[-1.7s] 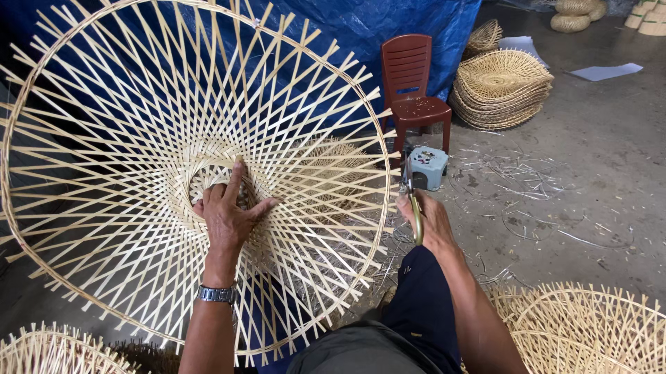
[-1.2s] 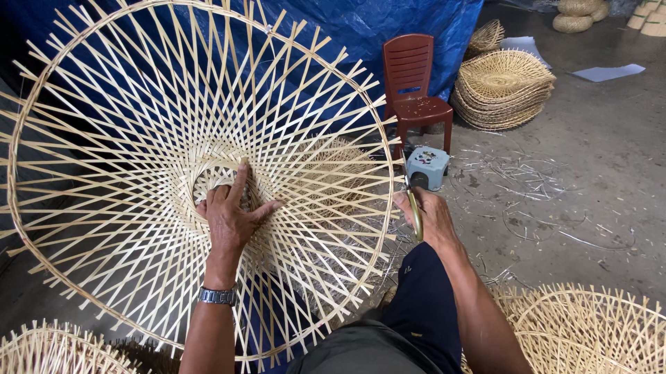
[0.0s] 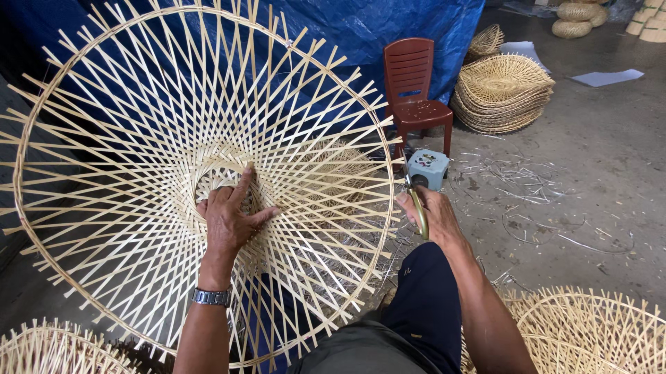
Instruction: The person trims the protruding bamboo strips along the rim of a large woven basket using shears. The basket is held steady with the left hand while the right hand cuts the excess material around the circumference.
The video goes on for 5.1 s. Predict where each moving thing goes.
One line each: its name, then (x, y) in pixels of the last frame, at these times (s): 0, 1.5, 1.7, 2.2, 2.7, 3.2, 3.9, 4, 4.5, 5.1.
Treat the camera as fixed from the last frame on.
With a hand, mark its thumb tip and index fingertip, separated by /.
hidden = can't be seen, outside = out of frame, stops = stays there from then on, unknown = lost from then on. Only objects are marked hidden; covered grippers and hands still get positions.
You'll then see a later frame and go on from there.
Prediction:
metal shears with brass-colored loop handles: (415, 197) (418, 195) (417, 196) (409, 220) (411, 230) (407, 211) (406, 213) (407, 214) (411, 207) (414, 212)
left hand: (281, 215)/(251, 169) (282, 223)/(258, 176) (281, 223)/(258, 176) (276, 223)/(258, 175) (282, 210)/(249, 174) (285, 214)/(257, 175) stops
right hand: (402, 196)/(409, 211) (404, 195)/(411, 208) (402, 197)/(414, 213) (392, 222)/(392, 227) (401, 232)/(403, 237) (393, 210)/(405, 224) (393, 215)/(403, 234) (395, 216)/(404, 233) (397, 206)/(408, 220) (399, 210)/(409, 223)

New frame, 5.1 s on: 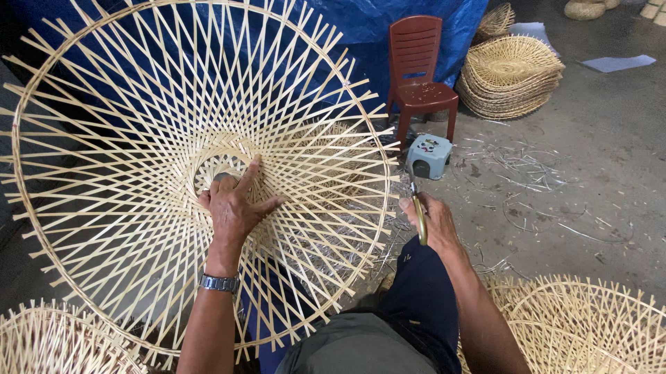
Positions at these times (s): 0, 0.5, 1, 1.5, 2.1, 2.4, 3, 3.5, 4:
metal shears with brass-colored loop handles: (417, 203) (413, 192) (414, 194) (416, 190) (414, 197) (414, 190) stops
left hand: (285, 203)/(260, 164) (289, 207)/(269, 163) (288, 208)/(267, 163) (288, 209)/(270, 163) (286, 212)/(274, 169) (290, 214)/(278, 171) stops
right hand: (402, 201)/(411, 214) (398, 192)/(412, 205) (398, 196)/(411, 204) (400, 194)/(413, 207) (400, 197)/(413, 206) (398, 190)/(411, 203) stops

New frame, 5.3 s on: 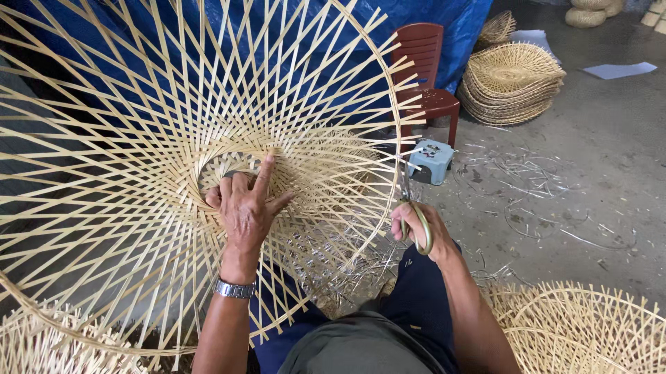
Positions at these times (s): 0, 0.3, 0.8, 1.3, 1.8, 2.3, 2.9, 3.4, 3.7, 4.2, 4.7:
large round woven bamboo basket: (216, 168) (216, 170) (225, 177) (224, 177) (202, 180) (202, 177) (211, 178) (216, 181) (217, 181) stops
metal shears with brass-colored loop handles: (410, 208) (411, 203) (420, 214) (438, 231) (454, 240) (401, 255) (487, 183) (458, 149) (452, 151) (466, 155) (473, 170)
left hand: (292, 195)/(269, 154) (293, 197)/(269, 155) (300, 210)/(274, 167) (300, 211)/(279, 168) (281, 200)/(251, 164) (283, 201)/(252, 164) (288, 207)/(262, 167) (294, 210)/(270, 171) (296, 212)/(270, 172) (293, 212)/(271, 174) (293, 216)/(274, 178)
right hand: (403, 203)/(394, 218) (405, 199)/(394, 215) (439, 211)/(413, 235) (468, 226)/(434, 255) (446, 243)/(430, 242) (390, 249)/(396, 261) (452, 188)/(454, 180) (425, 157)/(434, 147) (421, 161)/(430, 152) (432, 169)/(440, 157) (436, 184)/(446, 173)

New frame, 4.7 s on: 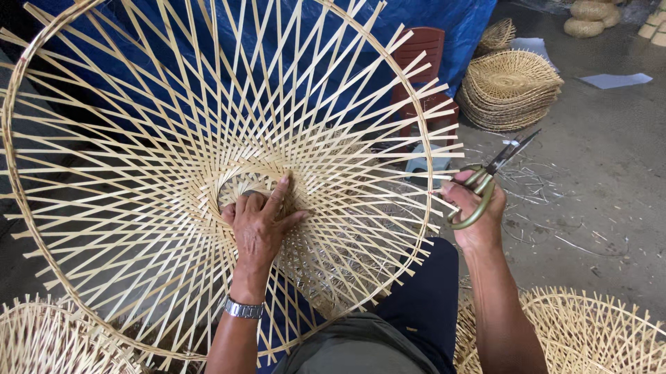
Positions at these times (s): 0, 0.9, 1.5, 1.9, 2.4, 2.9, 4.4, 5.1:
large round woven bamboo basket: (233, 181) (234, 183) (224, 175) (214, 166) (217, 169) stops
metal shears with brass-colored loop handles: (487, 175) (490, 171) (490, 164) (448, 229) (446, 228) (463, 209) (430, 198) (428, 200)
left hand: (304, 217)/(287, 178) (307, 219)/(286, 179) (301, 207)/(278, 166) (295, 192)/(267, 151) (297, 196)/(270, 157) (297, 198)/(270, 158) (299, 204)/(278, 166) (298, 204)/(278, 166)
right hand: (450, 188)/(459, 177) (450, 177)/(462, 170) (458, 170)/(463, 165) (428, 234)/(432, 226) (428, 234)/(433, 232) (489, 213)/(428, 212) (412, 204)/(427, 205) (414, 203)/(421, 213)

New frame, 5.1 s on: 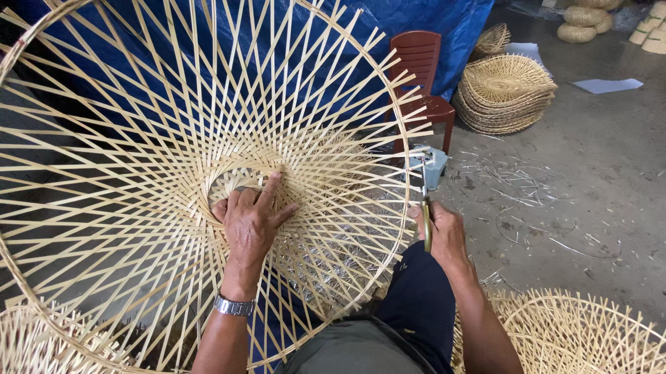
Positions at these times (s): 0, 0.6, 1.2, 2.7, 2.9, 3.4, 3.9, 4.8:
metal shears with brass-colored loop handles: (426, 207) (433, 210) (428, 198) (430, 191) stops
right hand: (411, 209)/(418, 219) (418, 212)/(428, 216) (414, 198)/(422, 205) (420, 186)/(422, 194) (417, 183)/(420, 192) (417, 184)/(421, 201) stops

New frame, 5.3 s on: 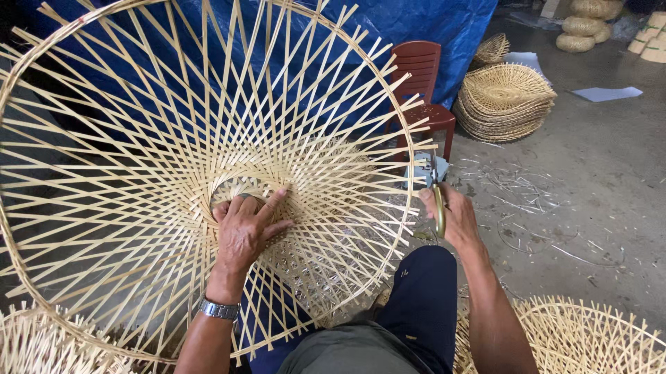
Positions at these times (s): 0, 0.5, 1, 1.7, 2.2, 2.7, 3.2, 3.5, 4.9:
large round woven bamboo basket: (223, 185) (222, 185) (223, 187) (225, 190) (225, 189) (238, 188) (229, 167) (227, 175) (225, 181)
metal shears with brass-colored loop handles: (436, 191) (433, 193) (430, 189) (437, 189) (435, 185) (440, 197) (443, 209) (431, 198) (432, 198)
left hand: (290, 224)/(284, 187) (289, 227)/(283, 190) (289, 229)/(285, 193) (288, 232)/(286, 198) (288, 233)/(287, 199) (303, 219)/(260, 179) (298, 209)/(273, 162) (298, 218)/(270, 170) (291, 226)/(271, 179)
right hand: (424, 190)/(426, 198) (421, 195)/(427, 201) (418, 193)/(425, 207) (425, 192)/(433, 203) (421, 188)/(431, 201) (427, 202)/(432, 212) (431, 205)/(431, 216) (421, 196)/(422, 208) (419, 200)/(429, 219)

